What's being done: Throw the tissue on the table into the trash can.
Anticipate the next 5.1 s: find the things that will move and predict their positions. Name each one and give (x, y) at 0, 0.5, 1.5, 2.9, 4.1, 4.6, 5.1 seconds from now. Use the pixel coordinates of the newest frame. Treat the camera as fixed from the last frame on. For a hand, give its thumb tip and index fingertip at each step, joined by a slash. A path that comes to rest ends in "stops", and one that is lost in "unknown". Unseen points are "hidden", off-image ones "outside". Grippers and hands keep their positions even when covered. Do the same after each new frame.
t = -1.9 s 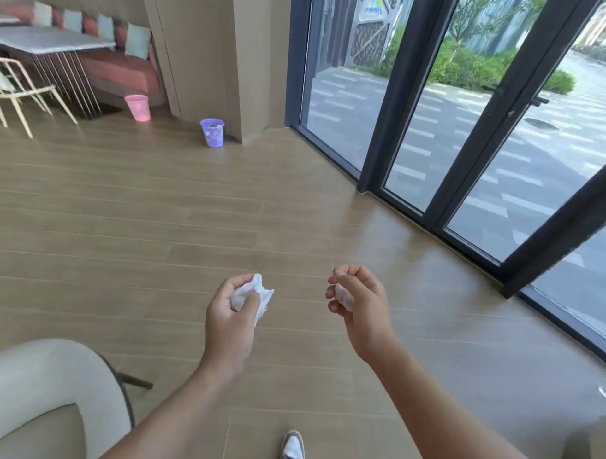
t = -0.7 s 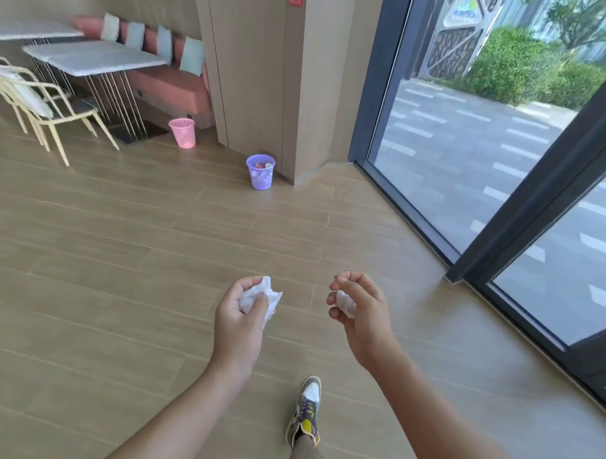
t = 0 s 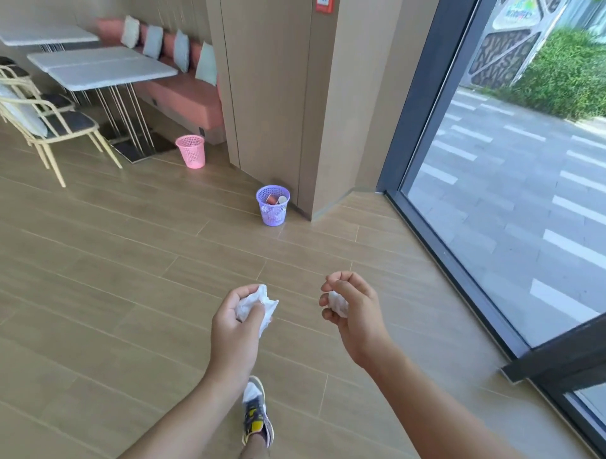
larger crumpled white tissue: (258, 306) (247, 163) (269, 117) (273, 181) (271, 125) hidden hidden
smaller crumpled white tissue: (338, 304) (293, 166) (292, 117) (285, 166) hidden hidden hidden
left hand: (263, 303)/(265, 287) (249, 170)/(251, 156) (270, 119)/(271, 113) (269, 174)/(267, 176) (271, 119)/(272, 117) (292, 80)/(297, 79) (336, 90)/(346, 93)
right hand: (328, 289)/(330, 284) (288, 160)/(288, 155) (288, 113)/(289, 114) (284, 166)/(284, 164) (288, 117)/(290, 121) (312, 82)/(315, 86) (341, 95)/(351, 101)

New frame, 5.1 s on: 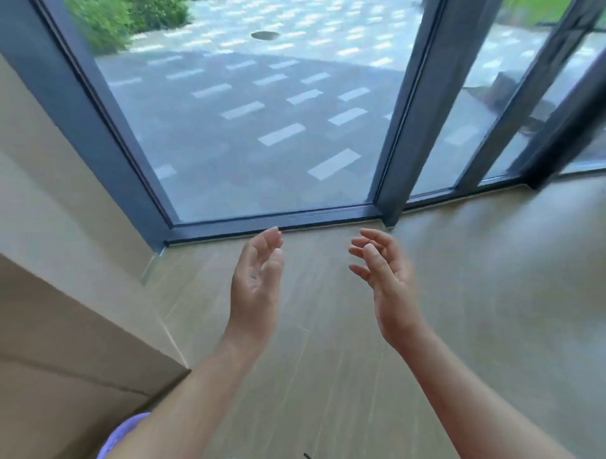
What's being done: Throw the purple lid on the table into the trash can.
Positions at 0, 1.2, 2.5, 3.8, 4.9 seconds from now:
left hand: (280, 252)/(279, 233) outside outside unknown
right hand: (366, 249)/(360, 233) outside unknown

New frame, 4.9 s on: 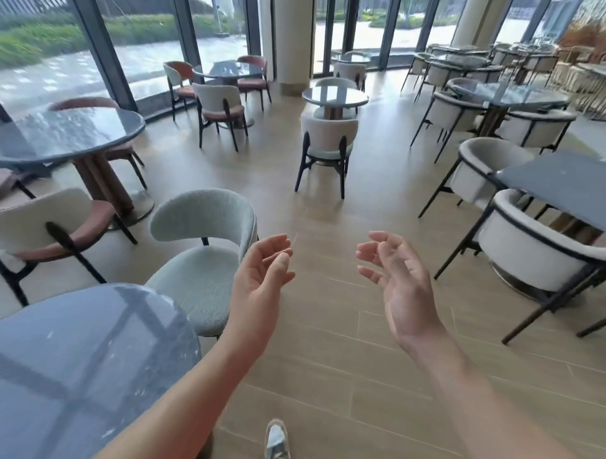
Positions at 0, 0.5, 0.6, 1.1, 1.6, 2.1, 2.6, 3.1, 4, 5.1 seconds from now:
left hand: (283, 256)/(288, 241) (282, 124)/(283, 119) (282, 112)/(283, 107) (294, 78)/(295, 74) (283, 65)/(283, 63) (257, 52)/(257, 50) (254, 48)/(254, 46) (253, 45)/(253, 45) (258, 38)/(258, 38) (244, 39)/(243, 39)
right hand: (380, 246)/(368, 238) (329, 115)/(326, 119) (328, 106)/(325, 109) (326, 73)/(322, 76) (305, 60)/(302, 63) (277, 50)/(276, 53) (272, 47)/(270, 48) (269, 44)/(268, 45) (270, 37)/(269, 39) (252, 40)/(251, 41)

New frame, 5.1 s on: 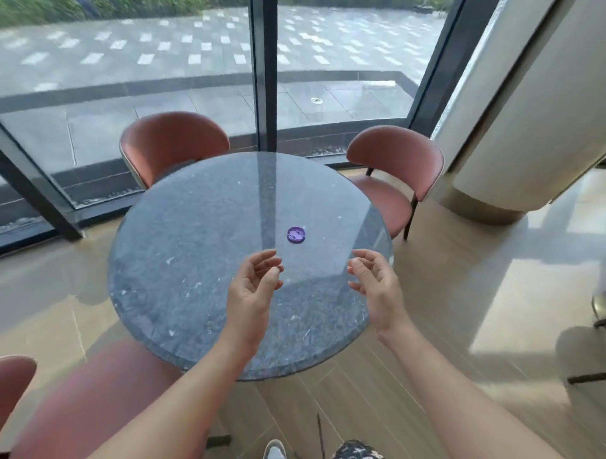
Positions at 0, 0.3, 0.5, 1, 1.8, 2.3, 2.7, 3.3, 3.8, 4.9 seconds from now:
round purple lid: (296, 235) (296, 235) (296, 235) (294, 234) (260, 224) outside outside hidden hidden hidden
left hand: (274, 269)/(276, 253) (274, 234)/(270, 227) (277, 216)/(272, 210) (276, 211)/(269, 210) (249, 249)/(240, 246) outside unknown
right hand: (351, 263)/(350, 255) (314, 231)/(317, 222) (303, 231)/(304, 218) (294, 244)/(288, 233) (249, 211)/(248, 218) outside outside unknown

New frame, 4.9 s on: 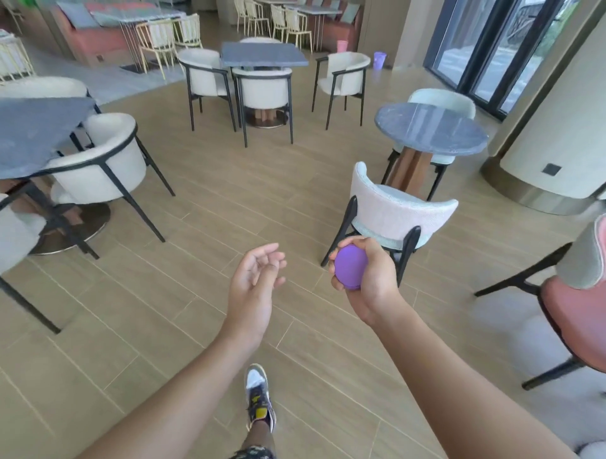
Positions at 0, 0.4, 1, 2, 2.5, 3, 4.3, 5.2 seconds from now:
round purple lid: (350, 267) (314, 151) (331, 83) (351, 46) (382, 37) (395, 32) (412, 19) (407, 9)
left hand: (274, 261)/(278, 248) (260, 140)/(265, 134) (300, 76)/(303, 74) (331, 36)/(333, 36) (365, 27)/(367, 27) (379, 28)/(382, 25) (402, 15)/(402, 14) (399, 5)/(399, 5)
right hand: (352, 247)/(342, 249) (318, 140)/(310, 139) (334, 73)/(329, 74) (354, 39)/(351, 42) (383, 32)/(382, 33) (396, 29)/(395, 28) (412, 17)/(412, 16) (407, 7)/(407, 8)

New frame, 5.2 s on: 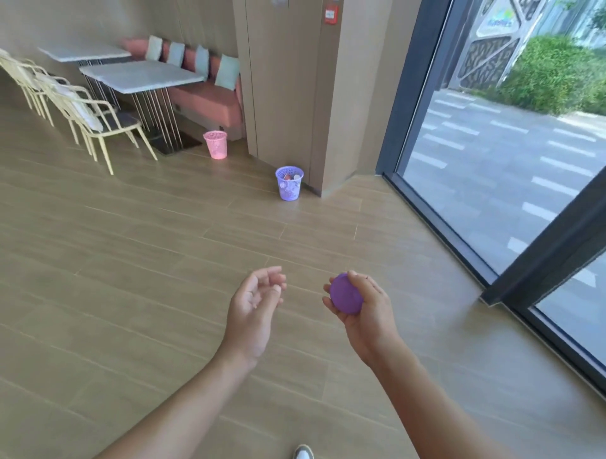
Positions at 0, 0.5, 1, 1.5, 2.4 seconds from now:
round purple lid: (347, 293) (310, 169) (296, 115) (299, 96) (288, 112)
left hand: (277, 289)/(281, 272) (274, 163)/(276, 157) (269, 111)/(270, 109) (274, 92)/(276, 90) (270, 97)/(272, 97)
right hand: (345, 276)/(342, 279) (309, 160)/(307, 163) (297, 109)/(295, 111) (296, 96)/(297, 94) (288, 112)/(288, 110)

